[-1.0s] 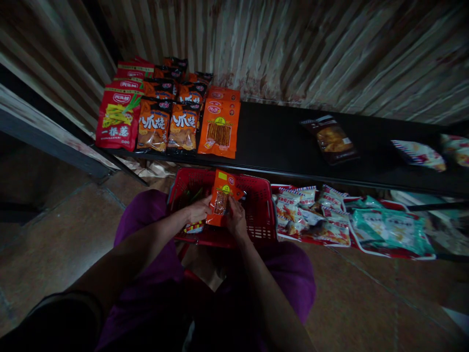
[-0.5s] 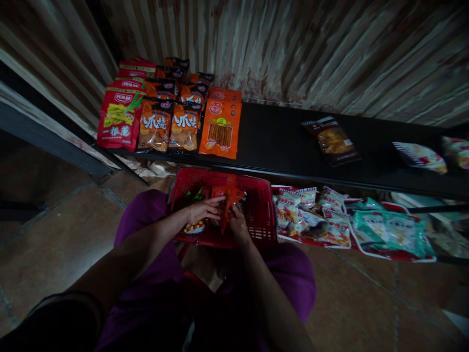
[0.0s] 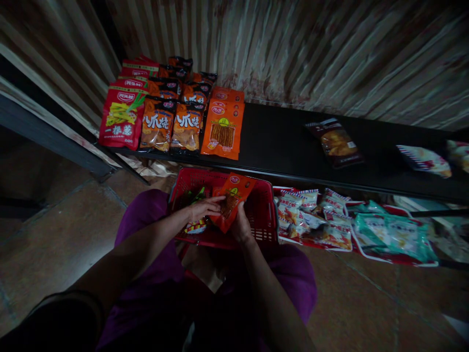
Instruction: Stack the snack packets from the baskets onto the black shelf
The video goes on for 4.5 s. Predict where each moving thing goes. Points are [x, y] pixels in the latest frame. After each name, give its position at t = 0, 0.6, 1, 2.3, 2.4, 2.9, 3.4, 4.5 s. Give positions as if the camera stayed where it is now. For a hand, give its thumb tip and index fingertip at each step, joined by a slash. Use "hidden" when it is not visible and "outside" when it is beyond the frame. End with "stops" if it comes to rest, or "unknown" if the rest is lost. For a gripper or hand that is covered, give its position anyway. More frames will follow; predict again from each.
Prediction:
orange snack-stick packet: [232, 202] [228, 205] [229, 207] [226, 221] [228, 220] [235, 174] [228, 136] [223, 135]
left hand: [219, 211]/[226, 199] [216, 206]/[218, 201] [214, 205]/[213, 205] [215, 224]/[215, 221] [214, 222]/[215, 220] [214, 178]/[218, 167] [212, 154]/[219, 140] [214, 155]/[221, 149]
right hand: [237, 202]/[222, 196] [228, 210]/[228, 206] [230, 212]/[230, 206] [232, 237]/[230, 228] [233, 237]/[231, 226] [243, 188]/[246, 184] [238, 147]/[240, 146] [234, 144]/[234, 147]

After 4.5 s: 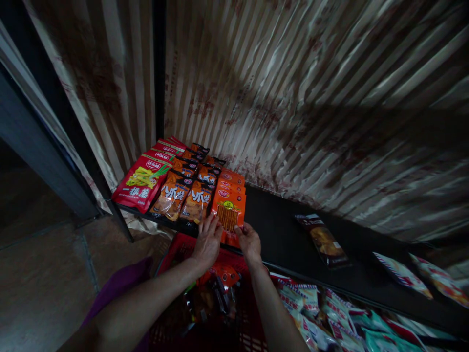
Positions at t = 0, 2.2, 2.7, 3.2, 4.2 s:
left hand: [217, 234]/[224, 228] [225, 237]/[231, 226] [226, 237]/[231, 224] [224, 237]/[231, 225] [227, 239]/[232, 230]

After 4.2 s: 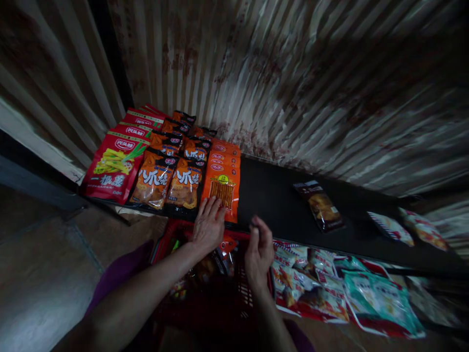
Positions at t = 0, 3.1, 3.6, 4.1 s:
right hand: [254, 231]/[254, 220] [235, 152]/[233, 151] unknown

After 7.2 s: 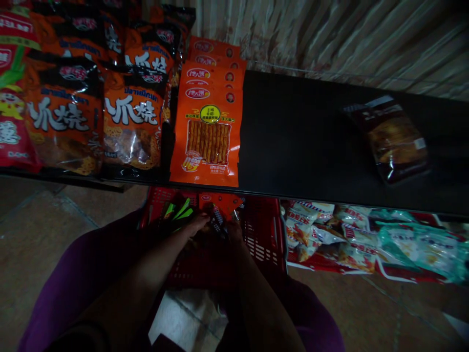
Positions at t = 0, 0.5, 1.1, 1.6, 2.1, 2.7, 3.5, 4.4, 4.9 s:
orange snack-stick packet: [220, 209] [223, 220] outside hidden hidden hidden hidden hidden hidden
left hand: [213, 217]/[213, 219] [215, 222]/[217, 220] outside/[201, 326] unknown

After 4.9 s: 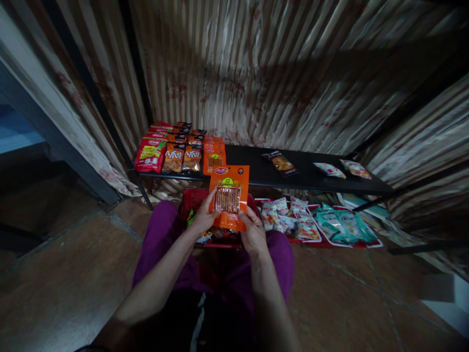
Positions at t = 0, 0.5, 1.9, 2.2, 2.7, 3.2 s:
orange snack-stick packet: [228, 198] [226, 193] [222, 211] [222, 213] [223, 215] [215, 203]
left hand: [225, 211]/[219, 191] [220, 198]/[223, 192] [209, 199]/[218, 203] [211, 201]/[212, 200] [215, 202]/[215, 202] [206, 196]/[205, 196]
right hand: [239, 210]/[238, 203] [228, 212]/[227, 201] [241, 205]/[240, 204] [242, 208]/[242, 207] [242, 208]/[242, 207] [232, 213]/[233, 208]

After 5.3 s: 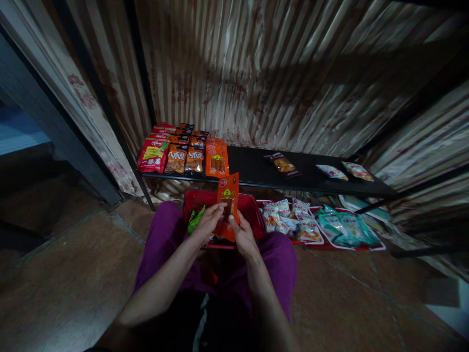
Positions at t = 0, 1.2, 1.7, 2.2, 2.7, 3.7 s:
orange snack-stick packet: [227, 206] [226, 204] [222, 203] [222, 167] [219, 159] [219, 162]
left hand: [225, 207]/[228, 205] [217, 210]/[216, 206] [215, 208]/[215, 204] [214, 174]/[215, 169] [213, 166]/[213, 160] [219, 172]/[218, 167]
right hand: [229, 215]/[228, 205] [234, 219]/[235, 210] [232, 210]/[231, 209] [230, 171]/[230, 171] [227, 163]/[226, 163] [227, 167]/[230, 163]

